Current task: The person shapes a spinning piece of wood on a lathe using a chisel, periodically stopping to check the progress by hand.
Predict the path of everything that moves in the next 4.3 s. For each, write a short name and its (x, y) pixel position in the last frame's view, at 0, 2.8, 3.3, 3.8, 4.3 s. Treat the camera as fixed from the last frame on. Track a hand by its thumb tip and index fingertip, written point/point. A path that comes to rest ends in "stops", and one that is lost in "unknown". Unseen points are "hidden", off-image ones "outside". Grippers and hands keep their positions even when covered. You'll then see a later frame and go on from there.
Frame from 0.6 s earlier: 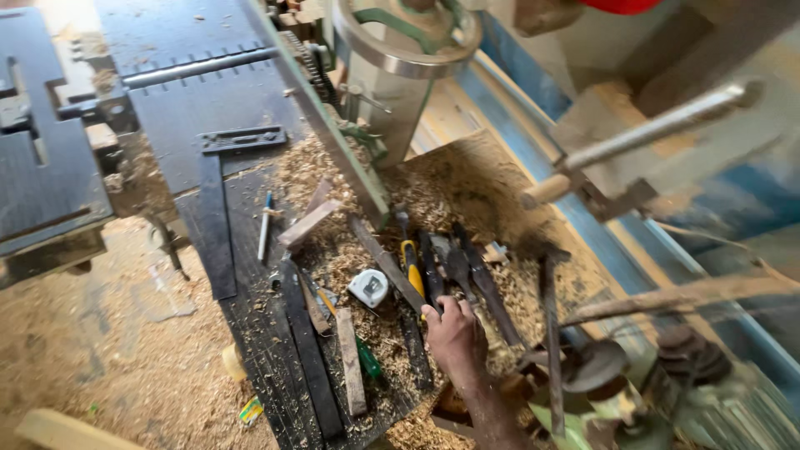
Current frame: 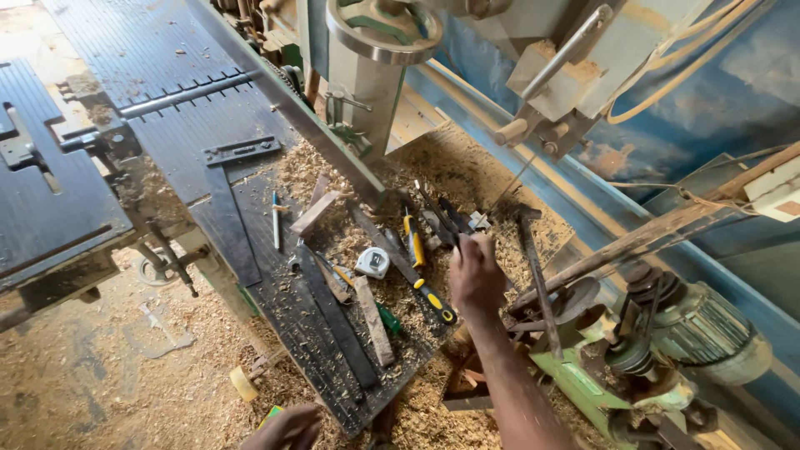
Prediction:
dark-handled flat steel chisel: (451, 228) outside outside outside outside
right hand: (458, 247)/(462, 239) outside outside unknown

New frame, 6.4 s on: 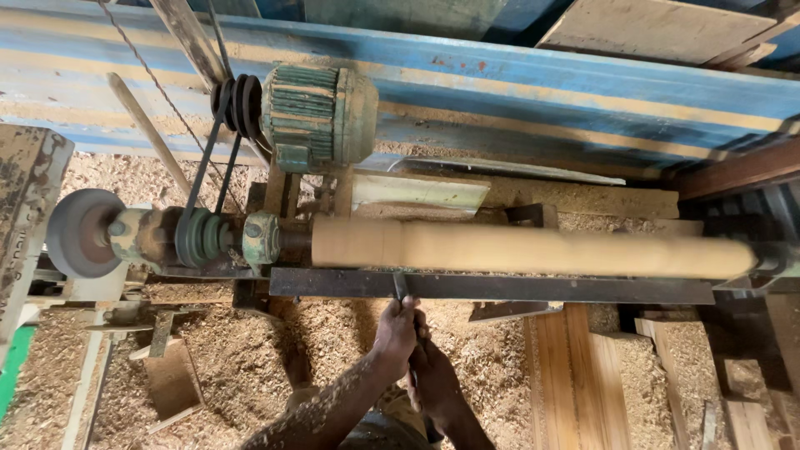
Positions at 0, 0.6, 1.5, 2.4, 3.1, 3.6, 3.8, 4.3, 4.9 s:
left hand: (409, 300)/(422, 308) (407, 294)/(417, 304) (414, 296)/(426, 307) (408, 298)/(419, 308) (425, 305)/(434, 317) (425, 299)/(430, 314) (420, 298)/(428, 309) (411, 291)/(421, 305) (438, 299)/(443, 313)
right hand: (414, 337)/(398, 361) (406, 335)/(390, 349) (420, 333)/(408, 349) (411, 335)/(402, 364) (424, 341)/(405, 365) (427, 333)/(407, 357) (425, 331)/(408, 361) (421, 330)/(411, 356) (435, 334)/(413, 351)

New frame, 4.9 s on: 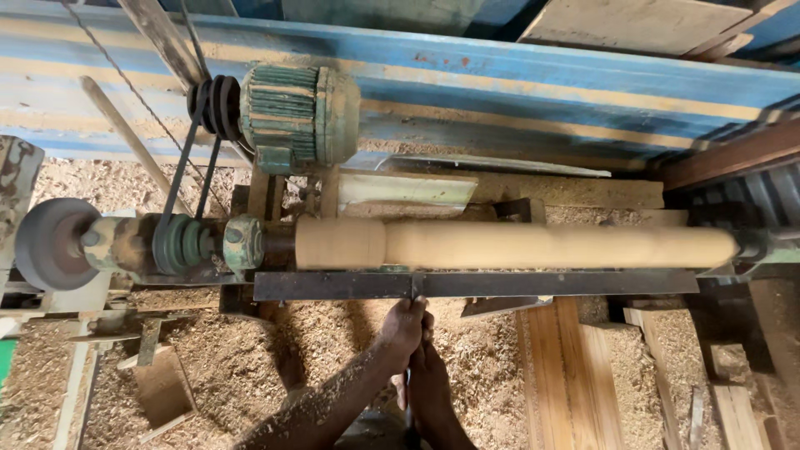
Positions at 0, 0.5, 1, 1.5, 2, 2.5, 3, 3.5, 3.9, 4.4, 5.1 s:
left hand: (422, 299)/(427, 313) (410, 294)/(418, 308) (395, 290)/(406, 307) (392, 289)/(405, 308) (389, 296)/(402, 306) (392, 295)/(403, 309) (392, 295)/(403, 312) (398, 292)/(410, 312) (430, 302)/(436, 317) (428, 296)/(434, 321) (416, 294)/(428, 312)
right hand: (419, 335)/(397, 353) (411, 332)/(397, 359) (404, 328)/(397, 362) (404, 325)/(398, 360) (394, 334)/(387, 364) (397, 333)/(389, 365) (398, 333)/(390, 366) (400, 328)/(387, 362) (424, 339)/(404, 360) (427, 334)/(410, 365) (422, 331)/(411, 365)

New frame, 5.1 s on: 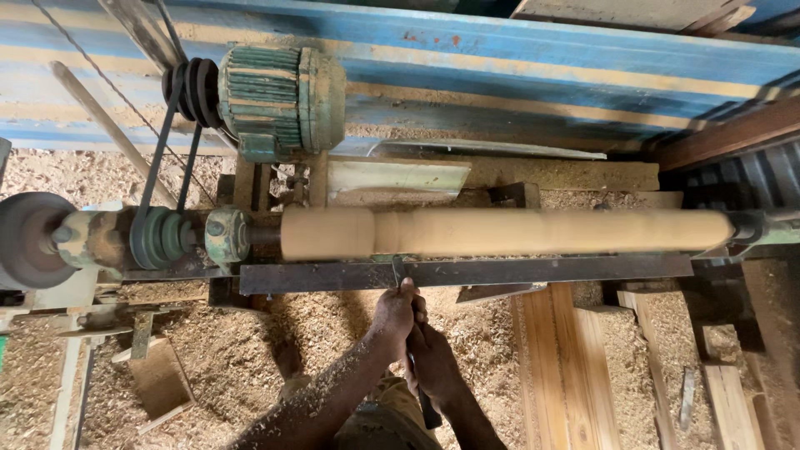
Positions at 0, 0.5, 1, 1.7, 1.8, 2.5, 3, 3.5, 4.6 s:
left hand: (406, 281)/(419, 299) (399, 278)/(413, 295) (421, 290)/(432, 300) (416, 281)/(426, 300) (415, 280)/(426, 301) (404, 278)/(415, 304) (393, 280)/(409, 304) (390, 279)/(406, 301) (419, 279)/(435, 306)

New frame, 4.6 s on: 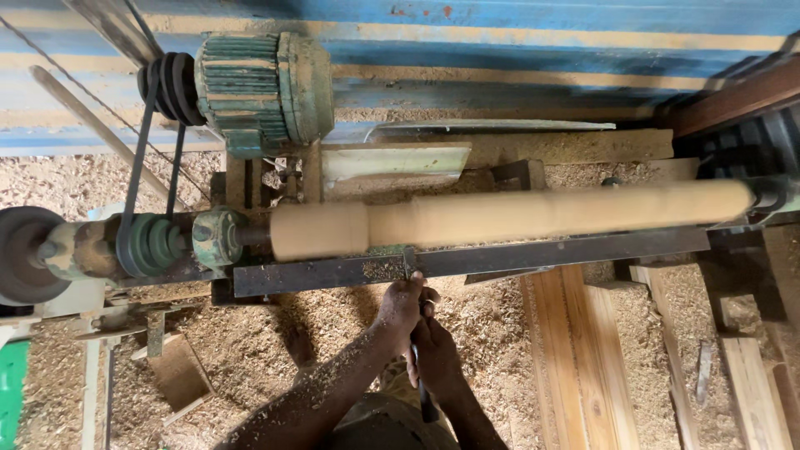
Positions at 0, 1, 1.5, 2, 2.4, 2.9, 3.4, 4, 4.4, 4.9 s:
dark-handled flat steel chisel: (418, 333) (414, 334) (410, 334) (407, 333) (405, 332) (400, 328) (400, 322) (400, 323) (415, 327) (424, 330)
left hand: (416, 273)/(433, 300) (415, 274)/(427, 300) (408, 274)/(420, 298) (400, 273)/(415, 302) (395, 273)/(410, 301) (389, 271)/(405, 297) (381, 269)/(400, 292) (382, 269)/(401, 293) (403, 271)/(422, 300) (417, 274)/(434, 299)
right hand: (420, 313)/(406, 344) (414, 314)/(403, 347) (410, 316)/(399, 349) (404, 315)/(395, 347) (401, 315)/(396, 349) (396, 311)/(393, 343) (396, 306)/(395, 342) (394, 308)/(394, 343) (412, 313)/(409, 345) (423, 319)/(418, 347)

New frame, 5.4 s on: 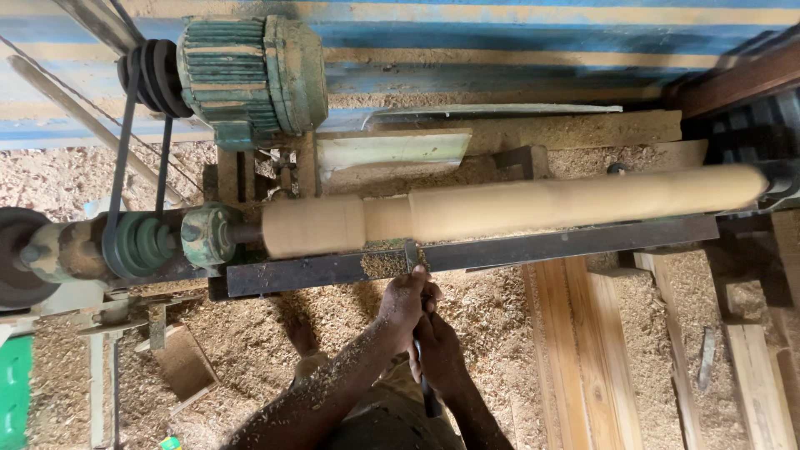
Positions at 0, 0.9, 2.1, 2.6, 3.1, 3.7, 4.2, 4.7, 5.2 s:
dark-handled flat steel chisel: (420, 326) (407, 326) (393, 324) (398, 322) (414, 322) (421, 324) (417, 324) (403, 326) (396, 323)
left hand: (417, 269)/(433, 289) (401, 268)/(415, 291) (378, 268)/(397, 294) (382, 266)/(405, 293) (399, 264)/(423, 293) (418, 266)/(436, 293) (412, 266)/(430, 294) (396, 268)/(414, 294) (382, 267)/(401, 289)
right hand: (422, 313)/(412, 341) (402, 311)/(394, 338) (388, 311)/(387, 342) (393, 306)/(395, 340) (412, 305)/(410, 340) (420, 309)/(412, 339) (416, 311)/(408, 342) (401, 312)/(397, 342) (388, 308)/(388, 339)

